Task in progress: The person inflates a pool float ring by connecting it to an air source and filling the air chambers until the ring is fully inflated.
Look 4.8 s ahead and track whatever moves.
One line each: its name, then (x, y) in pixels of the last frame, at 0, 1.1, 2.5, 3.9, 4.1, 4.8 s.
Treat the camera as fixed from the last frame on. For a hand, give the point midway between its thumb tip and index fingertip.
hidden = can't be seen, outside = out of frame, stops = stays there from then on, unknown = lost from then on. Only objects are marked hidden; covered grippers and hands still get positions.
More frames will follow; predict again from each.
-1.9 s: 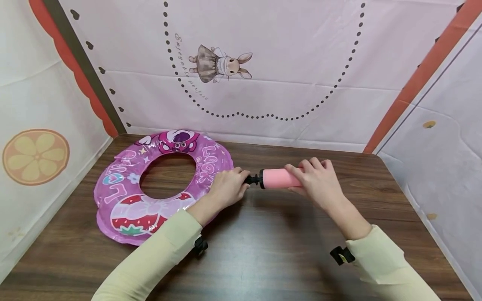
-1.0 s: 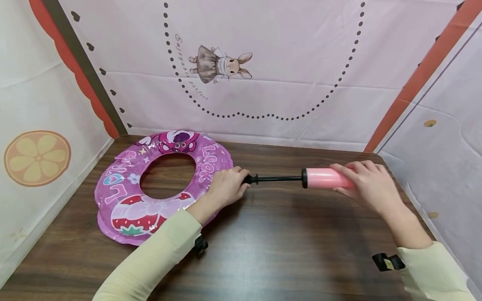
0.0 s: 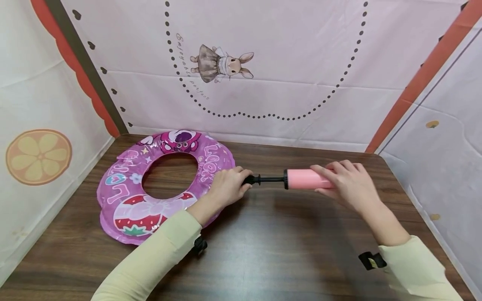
pink hand air pump with black nozzle: (297, 179) (276, 178) (278, 177) (289, 175) (290, 175) (290, 183)
left hand: (248, 180) (247, 179) (246, 180) (224, 180) stops
right hand: (313, 180) (282, 179) (253, 180) (263, 176) (263, 176) (264, 182)

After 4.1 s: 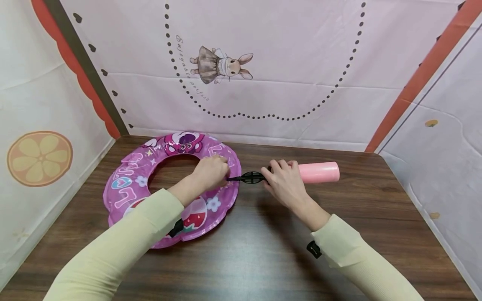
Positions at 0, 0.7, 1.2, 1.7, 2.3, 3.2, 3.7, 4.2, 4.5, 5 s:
pink inflatable swim ring: (172, 188) (174, 190) (176, 190) (178, 191) (172, 190) (179, 189) (183, 189) (183, 189) (184, 189) (190, 188)
pink hand air pump with black nozzle: (290, 175) (290, 183) (292, 181) (294, 184) (312, 183) (335, 183) (341, 188) stops
left hand: (224, 182) (225, 182) (228, 184) (230, 185) (225, 186) (232, 179) (237, 179) (238, 179) (239, 178) (243, 174)
right hand: (264, 176) (264, 182) (269, 181) (271, 185) unknown

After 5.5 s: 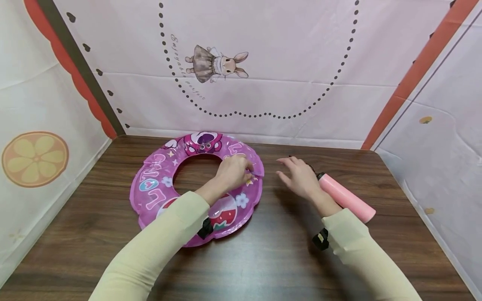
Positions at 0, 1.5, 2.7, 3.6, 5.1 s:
right hand: (275, 167) (256, 175) (251, 181) stops

